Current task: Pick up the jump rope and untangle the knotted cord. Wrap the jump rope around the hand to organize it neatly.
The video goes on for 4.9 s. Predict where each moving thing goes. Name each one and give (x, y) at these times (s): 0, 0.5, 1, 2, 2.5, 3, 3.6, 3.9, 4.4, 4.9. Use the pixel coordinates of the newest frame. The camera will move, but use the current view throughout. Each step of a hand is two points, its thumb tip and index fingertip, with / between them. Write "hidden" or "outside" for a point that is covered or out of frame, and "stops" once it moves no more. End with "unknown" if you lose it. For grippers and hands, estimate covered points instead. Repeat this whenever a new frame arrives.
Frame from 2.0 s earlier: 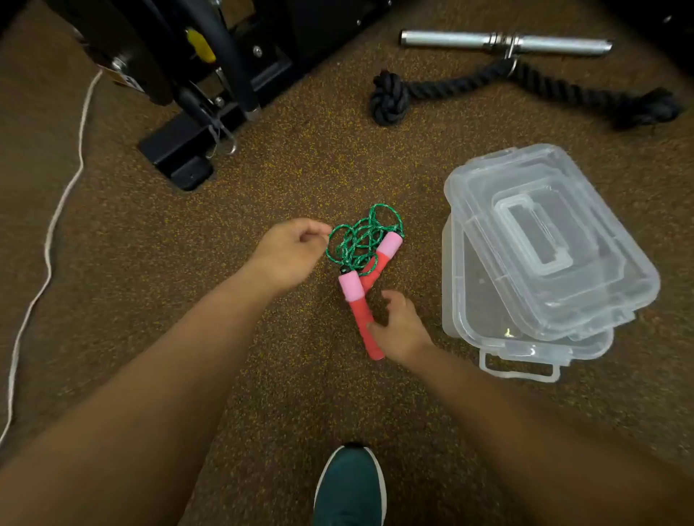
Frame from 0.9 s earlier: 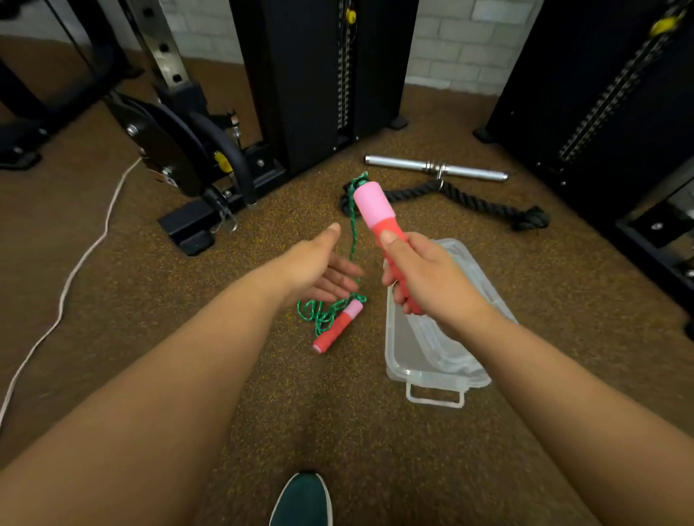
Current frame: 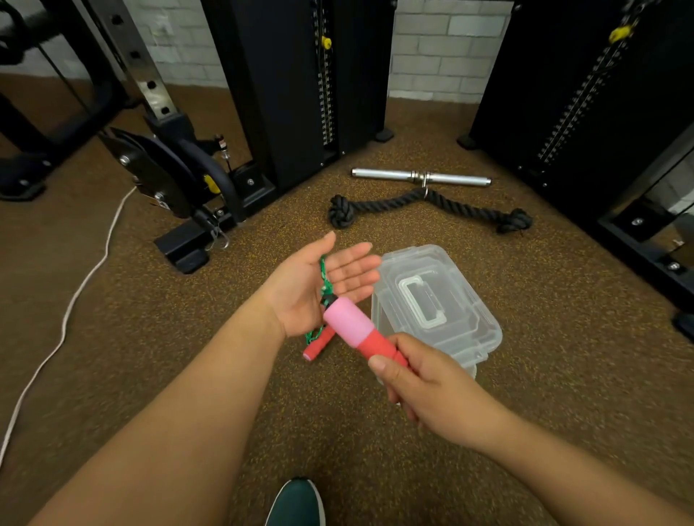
green jump rope with red and pink handles: (342, 317) (333, 320) (348, 340) (320, 332) (331, 348) (322, 308) (323, 326) (337, 332) (307, 312) (326, 322)
left hand: (336, 234)/(375, 256) (325, 221)/(366, 225) (392, 258)/(422, 289) (323, 213)/(389, 289) (403, 276)/(412, 348) (274, 196)/(293, 219) (336, 230)/(374, 271) (396, 251)/(402, 326) (281, 199)/(277, 232) (351, 225)/(342, 263)
right hand: (369, 361)/(371, 366) (363, 376)/(370, 370) (395, 295)/(373, 250) (354, 319)/(354, 347) (396, 249)/(399, 279) (406, 283)/(396, 311) (347, 306)/(348, 339) (394, 250)/(406, 290) (427, 271)/(402, 285) (399, 291)/(391, 249)

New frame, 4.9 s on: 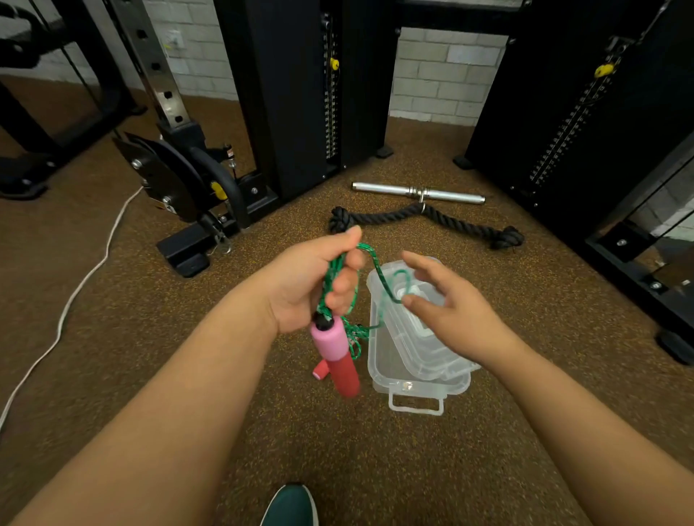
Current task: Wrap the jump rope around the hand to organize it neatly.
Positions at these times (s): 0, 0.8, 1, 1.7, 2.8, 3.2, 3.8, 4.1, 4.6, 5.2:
green jump rope with red and pink handles: (338, 318) (353, 301) (347, 300) (330, 302) (321, 312) (315, 303) (352, 337) (354, 317) (357, 305) (354, 333)
left hand: (362, 230)/(356, 264) (327, 197)/(376, 219) (321, 193)/(374, 234) (330, 207)/(342, 225) (317, 189)/(311, 229) (276, 179)/(282, 216) (390, 223)/(370, 268) (350, 203)/(385, 232) (362, 209)/(392, 258) (378, 230)/(381, 273)
right hand: (403, 295)/(396, 256) (375, 329)/(394, 338) (371, 321)/(382, 337) (399, 278)/(392, 307) (400, 284)/(386, 309) (419, 277)/(406, 296) (383, 274)/(364, 290) (379, 296)/(375, 316) (362, 297)/(358, 321) (401, 255)/(396, 289)

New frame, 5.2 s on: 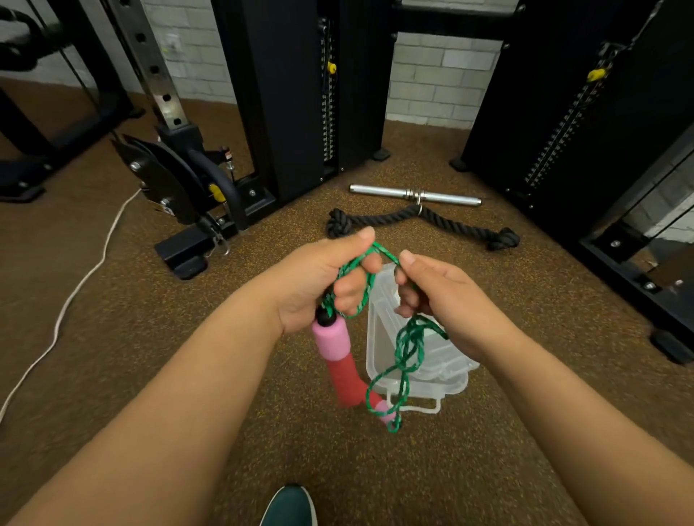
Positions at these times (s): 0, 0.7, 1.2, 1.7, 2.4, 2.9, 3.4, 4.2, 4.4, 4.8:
green jump rope with red and pink handles: (352, 331) (325, 301) (327, 302) (336, 336) (351, 300) (350, 318) (347, 322) (352, 325) (364, 341) (355, 331)
left hand: (376, 230)/(379, 271) (297, 185)/(304, 218) (308, 190)/(315, 223) (363, 218)/(355, 258) (359, 223)/(386, 279) (390, 248)/(402, 302) (372, 226)/(392, 262) (410, 250)/(424, 280) (412, 269)/(384, 298) (388, 287)/(383, 308)
right hand: (399, 254)/(394, 287) (392, 293)/(388, 291) (419, 327)/(396, 344) (371, 279)/(346, 284) (379, 259)/(373, 292) (397, 245)/(396, 279) (404, 262)/(391, 275) (395, 260)/(390, 270) (400, 259)/(361, 292) (379, 308)/(365, 304)

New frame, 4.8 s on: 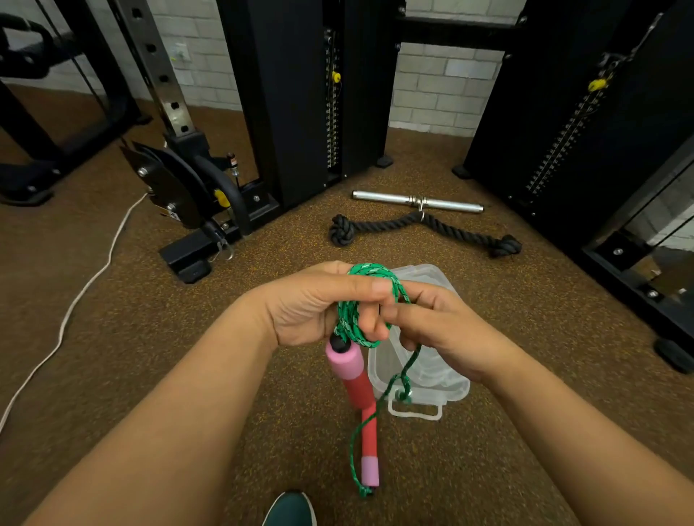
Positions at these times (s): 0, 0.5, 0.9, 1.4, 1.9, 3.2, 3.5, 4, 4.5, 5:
green jump rope with red and pink handles: (358, 336) (370, 320) (382, 314) (345, 286) (340, 279) (331, 265) (326, 264) (354, 292) (354, 282) (345, 278)
left hand: (390, 293)/(385, 313) (389, 263)/(385, 283) (398, 234)/(408, 282) (335, 207)/(347, 226) (359, 217)/(365, 262) (337, 197)/(336, 238) (322, 189)/(326, 233) (372, 217)/(365, 261) (350, 196)/(358, 237) (350, 202)/(378, 247)
right hand: (381, 313)/(368, 309) (394, 293)/(374, 289) (400, 279)/(386, 282) (420, 290)/(401, 296) (346, 333)/(362, 345) (417, 283)/(397, 280) (431, 282)/(424, 277) (382, 287)/(380, 238) (394, 295)/(387, 312) (338, 331)/(358, 340)

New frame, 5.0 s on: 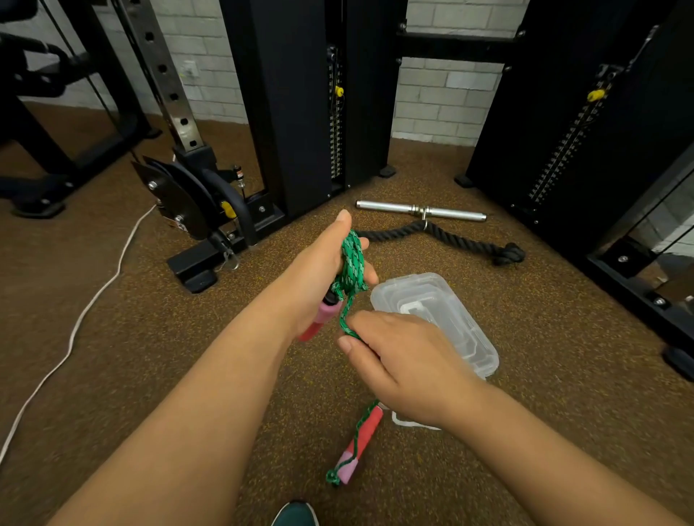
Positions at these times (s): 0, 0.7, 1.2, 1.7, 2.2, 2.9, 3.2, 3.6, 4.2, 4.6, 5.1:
green jump rope with red and pink handles: (347, 287) (366, 327) (347, 284) (331, 275) (364, 317) (339, 278) (332, 274) (353, 291) (367, 331) (352, 304) (367, 306)
left hand: (351, 214)/(379, 258) (405, 275)/(415, 310) (334, 208)/(346, 239) (350, 221)/(357, 256) (403, 261)/(409, 303) (325, 200)/(335, 235) (329, 208)/(350, 218) (362, 229)/(382, 267) (409, 301)/(411, 327) (363, 230)/(362, 275) (368, 213)/(360, 263)
right hand: (340, 340)/(360, 348) (405, 261)/(409, 275) (409, 276)/(390, 293) (338, 342)/(344, 354) (414, 247)/(413, 284) (411, 277)/(402, 309) (360, 324)/(356, 329) (371, 290)/(356, 310) (392, 261)/(411, 276) (400, 271)/(388, 277) (388, 276)/(360, 278)

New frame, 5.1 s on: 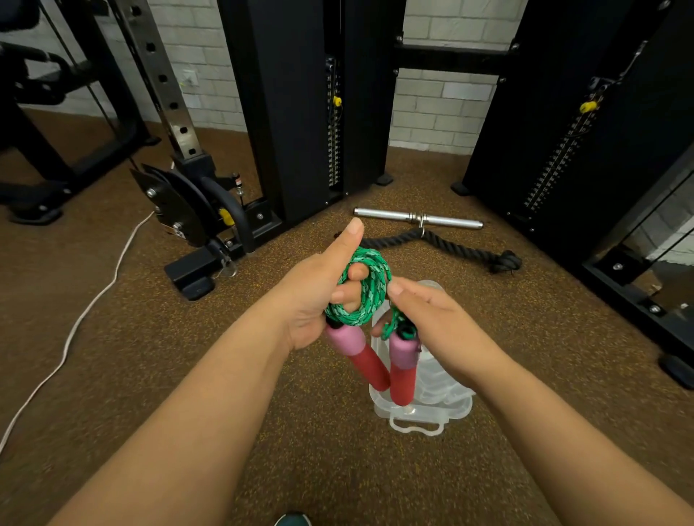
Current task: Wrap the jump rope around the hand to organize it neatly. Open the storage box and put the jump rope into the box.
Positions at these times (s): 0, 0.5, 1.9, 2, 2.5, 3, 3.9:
green jump rope with red and pink handles: (364, 314) (375, 312) (352, 330) (353, 324) (363, 322) (350, 325) (382, 324)
clear plastic box lid: (432, 349) (432, 349) (432, 349) (432, 349) (432, 349) (426, 331) (433, 334)
left hand: (366, 223)/(358, 273) (390, 298)/(400, 278) (328, 296)/(341, 288) (332, 290)/(344, 282) (347, 285)/(363, 278) (337, 296)/(351, 289) (371, 295)/(382, 291)
right hand: (386, 285)/(358, 286) (383, 291)/(373, 287) (402, 386)/(379, 355) (410, 378)/(385, 348) (438, 363)/(426, 333) (475, 359)/(494, 349) (482, 372)/(482, 368)

